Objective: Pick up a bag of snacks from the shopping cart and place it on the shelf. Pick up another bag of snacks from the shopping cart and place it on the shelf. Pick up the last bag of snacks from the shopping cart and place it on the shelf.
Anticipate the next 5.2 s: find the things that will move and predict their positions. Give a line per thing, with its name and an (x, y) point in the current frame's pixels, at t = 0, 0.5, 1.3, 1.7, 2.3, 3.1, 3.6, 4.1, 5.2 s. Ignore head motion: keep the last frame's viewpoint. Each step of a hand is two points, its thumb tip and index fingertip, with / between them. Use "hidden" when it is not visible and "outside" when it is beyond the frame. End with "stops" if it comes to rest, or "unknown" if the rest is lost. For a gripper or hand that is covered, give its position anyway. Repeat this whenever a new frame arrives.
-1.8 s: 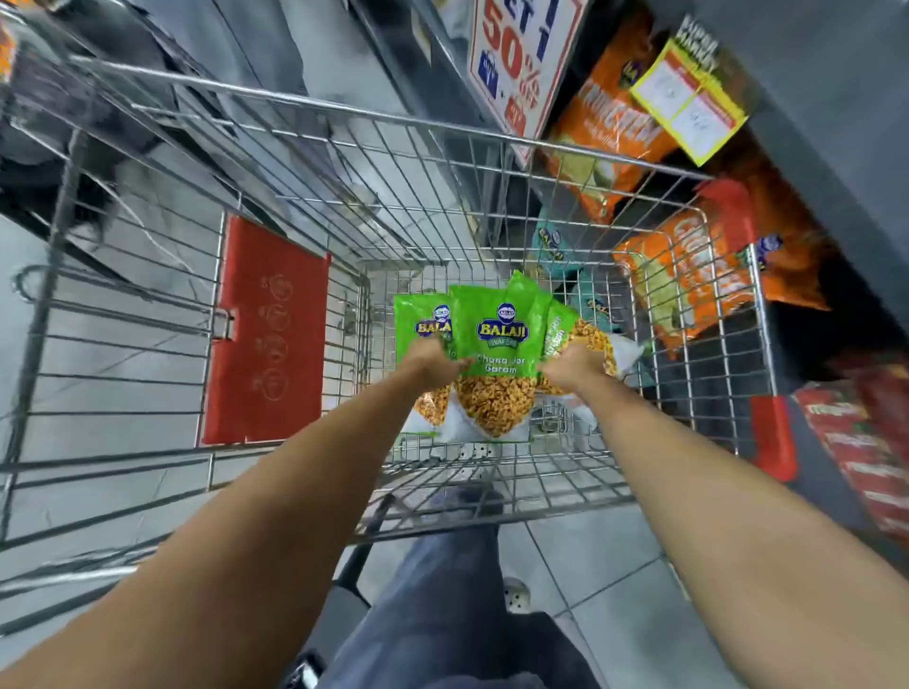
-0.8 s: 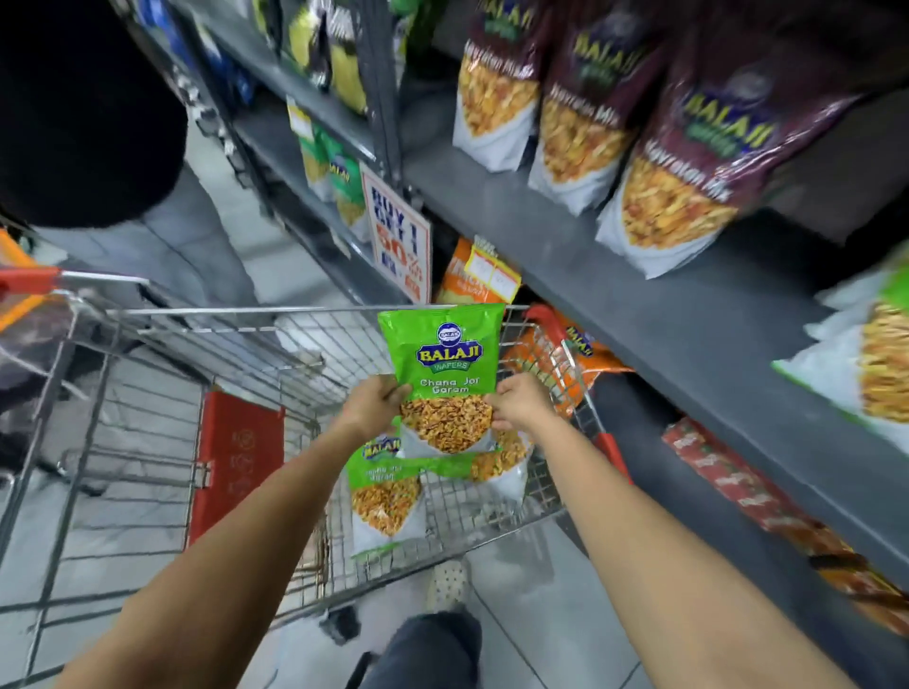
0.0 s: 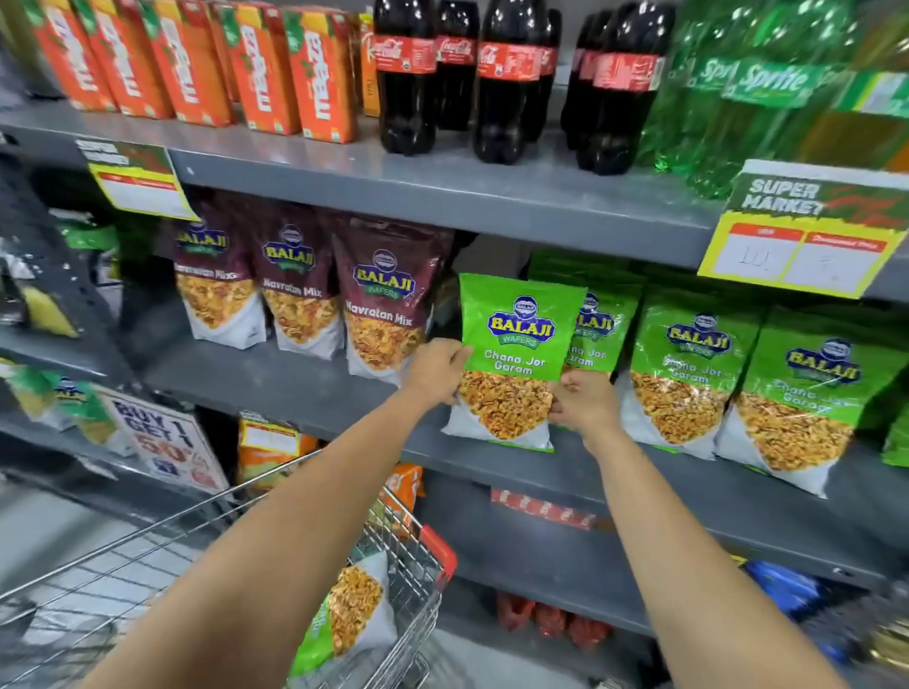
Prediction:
green Balaji snack bag: (338, 614) (338, 614) (338, 614) (322, 613) (299, 606) (377, 422) (621, 400) (618, 402) hidden
left hand: (468, 348)/(453, 373) (468, 369)/(460, 379) (289, 635)/(276, 668) (323, 648)/(320, 663) (283, 651)/(289, 652) (324, 418)/(326, 420) (564, 373)/(560, 370) (563, 382)/(559, 380) outside
right hand: (551, 388)/(560, 397) (557, 385)/(571, 376) (307, 550)/(310, 532) (335, 569)/(337, 561) (327, 567)/(332, 579) (427, 427)/(424, 442) (682, 424)/(670, 433) (674, 427)/(665, 429) (256, 609)/(275, 593)

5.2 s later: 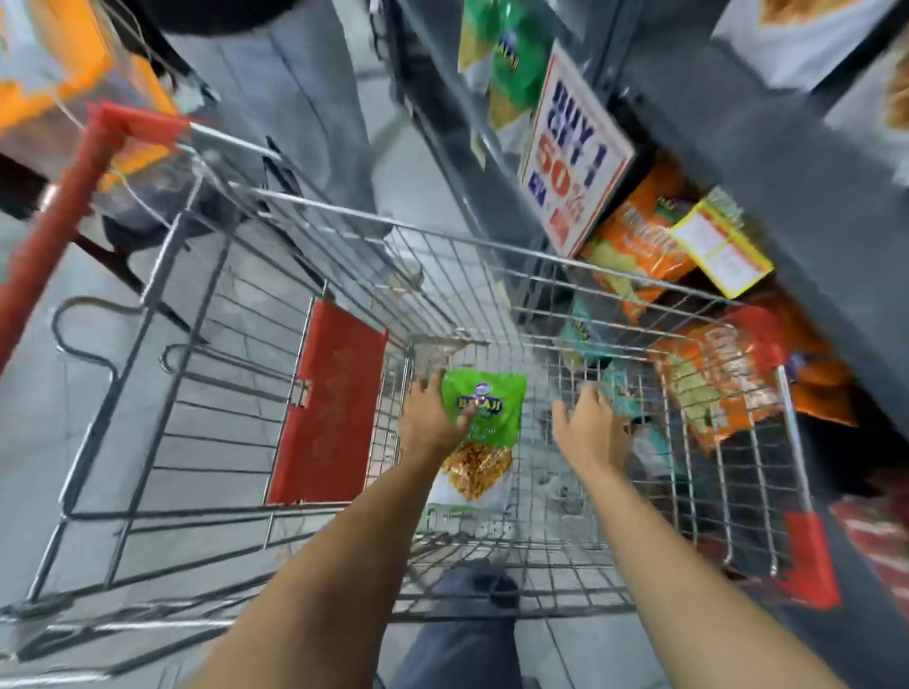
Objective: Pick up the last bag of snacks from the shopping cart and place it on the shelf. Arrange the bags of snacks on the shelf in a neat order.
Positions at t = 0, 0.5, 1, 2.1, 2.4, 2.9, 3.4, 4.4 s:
green Balaji snack bag: (479, 438) (479, 444) (521, 393) outside hidden outside outside hidden
left hand: (477, 405)/(442, 370) (452, 427)/(443, 438) (487, 388)/(489, 389) unknown
right hand: (562, 397)/(580, 395) (505, 436)/(519, 430) (565, 399)/(573, 391) unknown

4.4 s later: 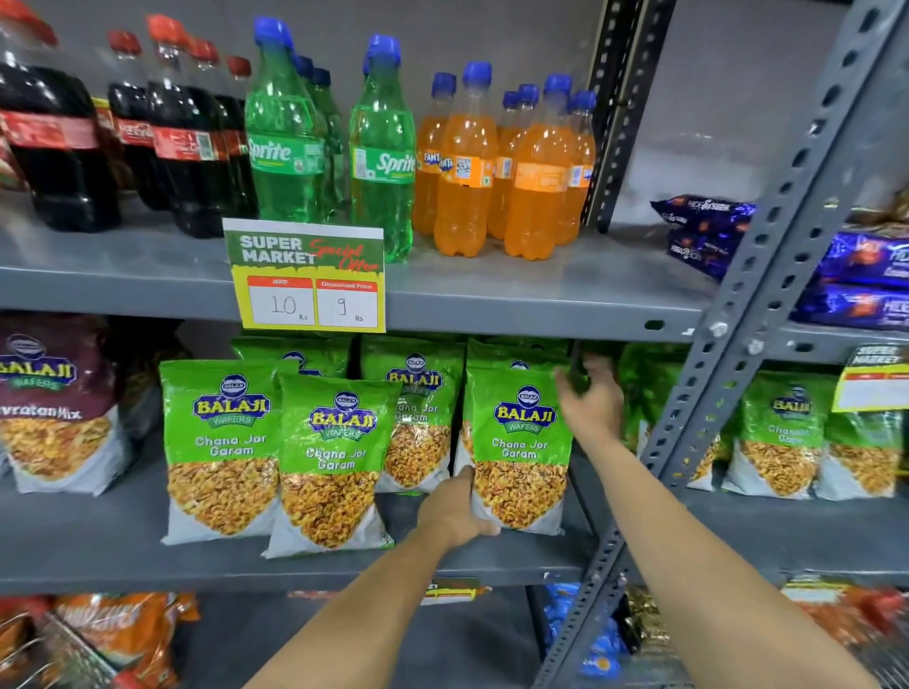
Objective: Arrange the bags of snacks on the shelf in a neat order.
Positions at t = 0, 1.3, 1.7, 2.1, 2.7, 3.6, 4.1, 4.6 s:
green Balaji snack bag: (332, 463) (332, 463) (336, 468) (330, 463) (403, 448) (397, 442) (399, 447) (380, 435)
left hand: (503, 530)/(466, 470) (459, 513)/(444, 484) (327, 407)/(321, 401) (286, 443)/(281, 461) (365, 432)/(357, 439) (384, 522)/(353, 460) (381, 525)/(353, 469) (339, 506)/(326, 459)
right hand: (557, 369)/(575, 371) (534, 372)/(536, 361) (393, 422)/(403, 431) (381, 425)/(380, 439) (458, 416)/(456, 424) (369, 353)/(385, 352) (453, 366)/(457, 364) (399, 371)/(395, 371)

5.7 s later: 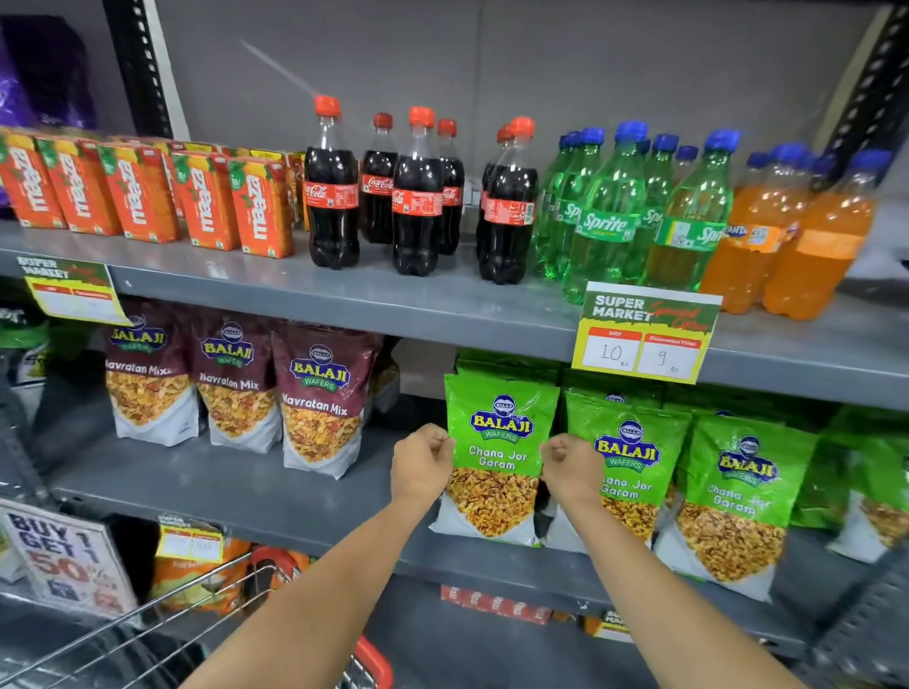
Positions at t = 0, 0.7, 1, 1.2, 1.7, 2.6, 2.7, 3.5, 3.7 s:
left hand: (450, 442)/(448, 450) (472, 540)/(451, 512) (471, 543)/(452, 510) (469, 534)/(449, 503) (488, 537)/(456, 488) (578, 531)/(556, 505) (575, 530)/(562, 522) (707, 556)/(676, 558) (693, 563)/(686, 581)
right hand: (544, 448)/(540, 458) (468, 385)/(481, 374) (456, 387)/(466, 384) (454, 381)/(462, 382) (547, 396)/(546, 400) (590, 401)/(590, 402) (589, 398)/(589, 401) (704, 412)/(711, 412) (702, 414)/(701, 414)

